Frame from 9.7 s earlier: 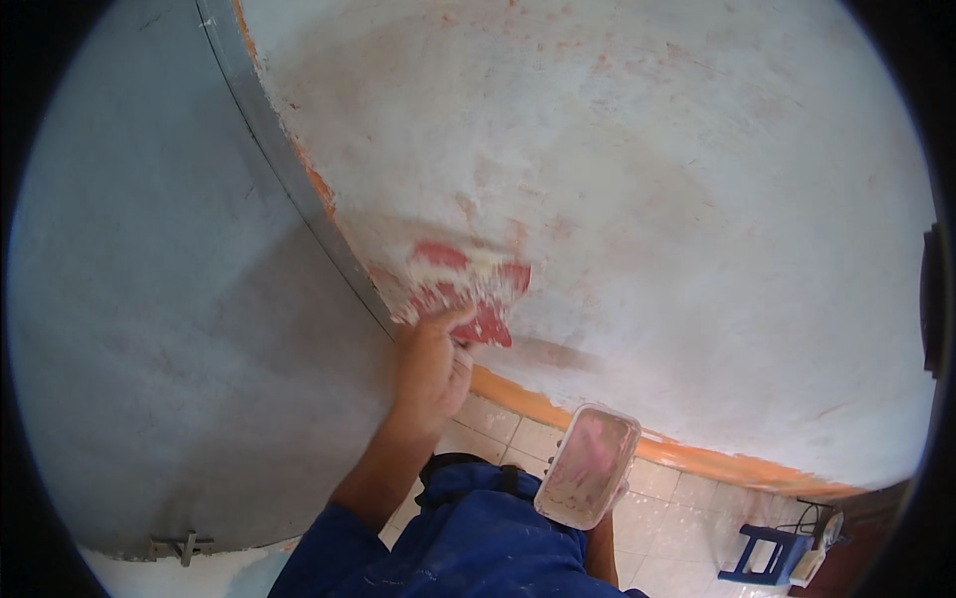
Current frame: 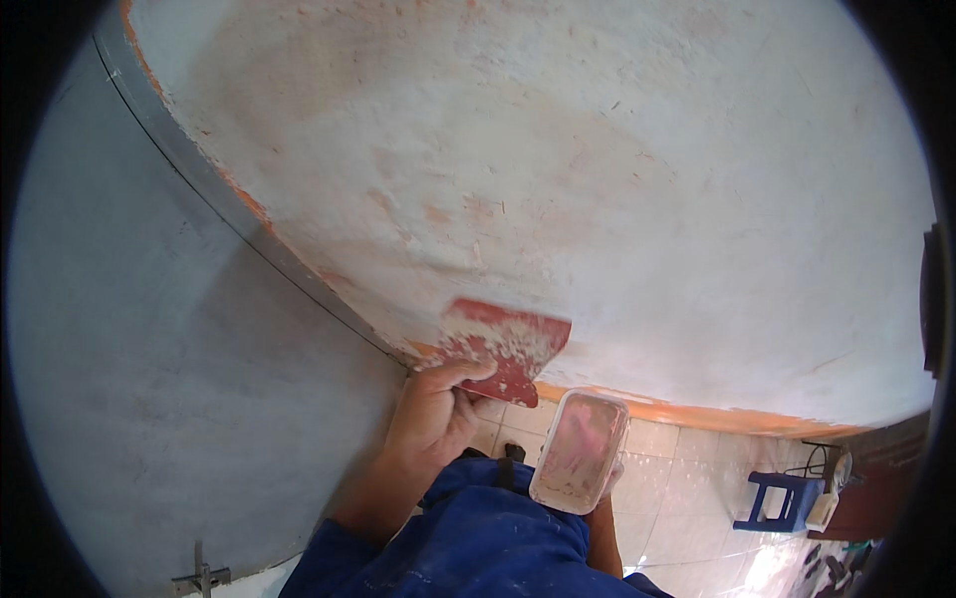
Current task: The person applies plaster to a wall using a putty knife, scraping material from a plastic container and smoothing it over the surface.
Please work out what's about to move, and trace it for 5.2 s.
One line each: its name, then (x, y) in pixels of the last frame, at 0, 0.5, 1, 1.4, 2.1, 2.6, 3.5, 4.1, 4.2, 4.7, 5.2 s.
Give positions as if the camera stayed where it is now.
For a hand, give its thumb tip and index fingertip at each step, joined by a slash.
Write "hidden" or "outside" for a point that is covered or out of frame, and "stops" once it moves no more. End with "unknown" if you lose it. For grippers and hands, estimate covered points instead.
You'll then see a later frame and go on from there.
red putty knife: (500, 347) (484, 399) (448, 410) (442, 410) (436, 406) (434, 404) (532, 371) (505, 387) (504, 387) (504, 400) (527, 444)
pinkish rectangular plastic container: hidden hidden (490, 440) (482, 437) (477, 427) (454, 421) (398, 411) (388, 430) (392, 431) (388, 437) (381, 444)
left hand: (483, 360)/(487, 339) (465, 407)/(467, 391) (451, 447)/(439, 417) (450, 445)/(457, 445) (447, 454)/(437, 417) (447, 449)/(447, 415) (395, 422)/(394, 394) (385, 443)/(383, 409) (388, 442)/(388, 410) (383, 446)/(383, 416) (378, 455)/(376, 424)

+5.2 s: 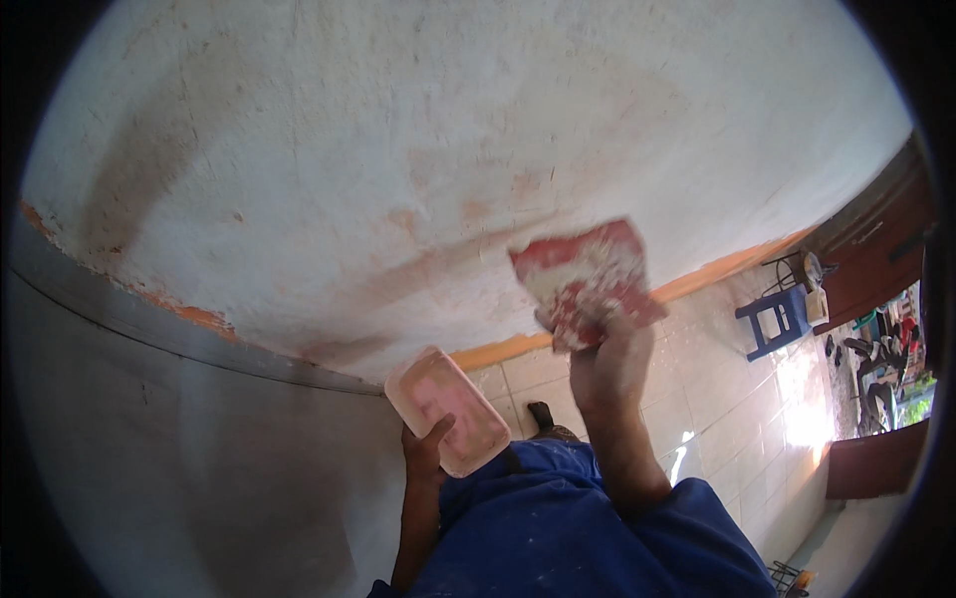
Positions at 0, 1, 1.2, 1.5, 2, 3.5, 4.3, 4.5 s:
red putty knife: (589, 280) (515, 323) (493, 279) (537, 232) (530, 300) (541, 219) (538, 213) (574, 285)
pinkish rectangular plastic container: (447, 411) (437, 420) (431, 420) (427, 421) (423, 419) (442, 399) stops
left hand: (452, 420)/(431, 398) (436, 427)/(423, 406) (431, 425)/(418, 408) (428, 427)/(413, 408) (424, 425)/(410, 408) (431, 407)/(433, 394) (423, 410)/(432, 398) (423, 413)/(433, 401)
right hand: (586, 307)/(585, 289) (518, 334)/(510, 329) (492, 291)/(484, 288) (533, 268)/(526, 247) (543, 309)/(532, 301) (560, 218)/(538, 215) (575, 221)/(550, 211) (585, 310)/(573, 295)

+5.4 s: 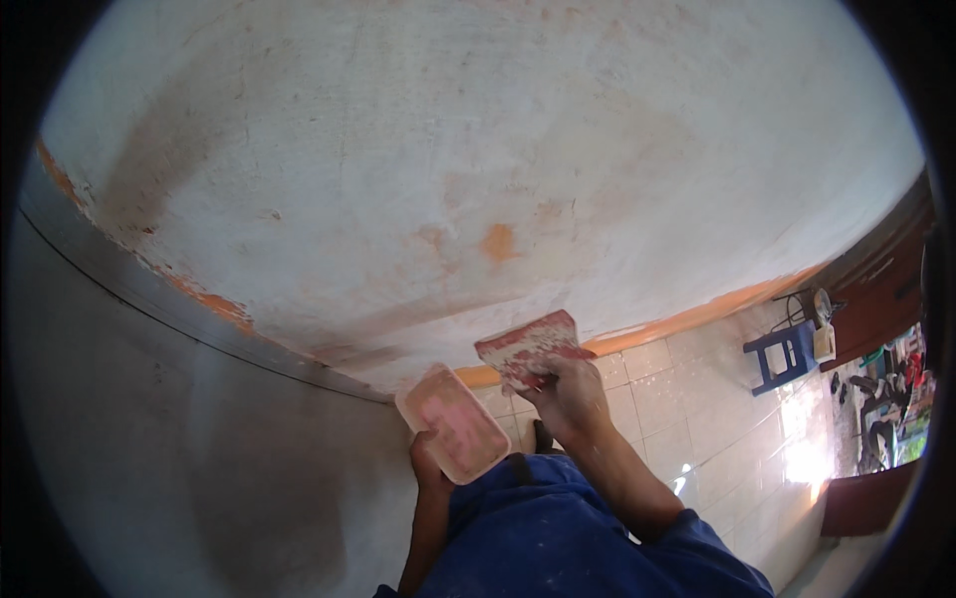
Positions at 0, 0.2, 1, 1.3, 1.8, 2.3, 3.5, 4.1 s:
red putty knife: (532, 350) (524, 269) (477, 290) (490, 295) (594, 340) (607, 309) (575, 404) (545, 373)
pinkish rectangular plastic container: (453, 423) (447, 423) (435, 431) (440, 433) (454, 417) (464, 416) (500, 407) (494, 413)
left hand: (435, 431)/(439, 417) (431, 430)/(435, 417) (416, 437)/(425, 425) (421, 442)/(427, 428) (433, 425)/(449, 409) (437, 423)/(459, 407) (473, 414)/(486, 393) (467, 415)/(484, 399)
right hand: (543, 362)/(534, 351) (537, 269)/(518, 267) (480, 282)/(468, 280) (537, 317)/(515, 299) (598, 365)/(594, 354) (636, 329)/(626, 307) (567, 402)/(570, 392) (580, 386)/(563, 389)

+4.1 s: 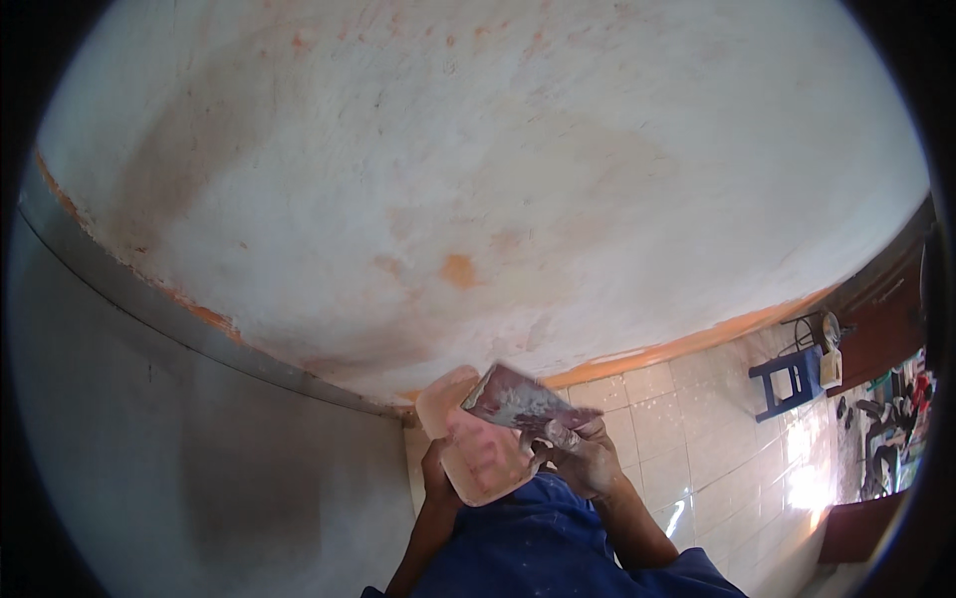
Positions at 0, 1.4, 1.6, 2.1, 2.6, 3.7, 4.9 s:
red putty knife: (523, 404) (541, 333) (538, 331) (510, 267) (520, 305) (530, 349) (450, 420)
pinkish rectangular plastic container: (476, 438) (491, 432) (483, 436) (457, 443) (453, 446) (435, 450) (426, 439)
left hand: (448, 437)/(468, 422) (458, 430)/(480, 418) (449, 434)/(470, 420) (426, 441)/(448, 428) (420, 442)/(441, 429) (406, 449)/(426, 436) (426, 447)/(404, 429)
right hand: (558, 420)/(540, 421) (575, 348)/(569, 333) (554, 351)/(556, 325) (528, 277)/(534, 284) (540, 317)/(550, 322) (549, 360)/(547, 351) (473, 443)/(468, 434)

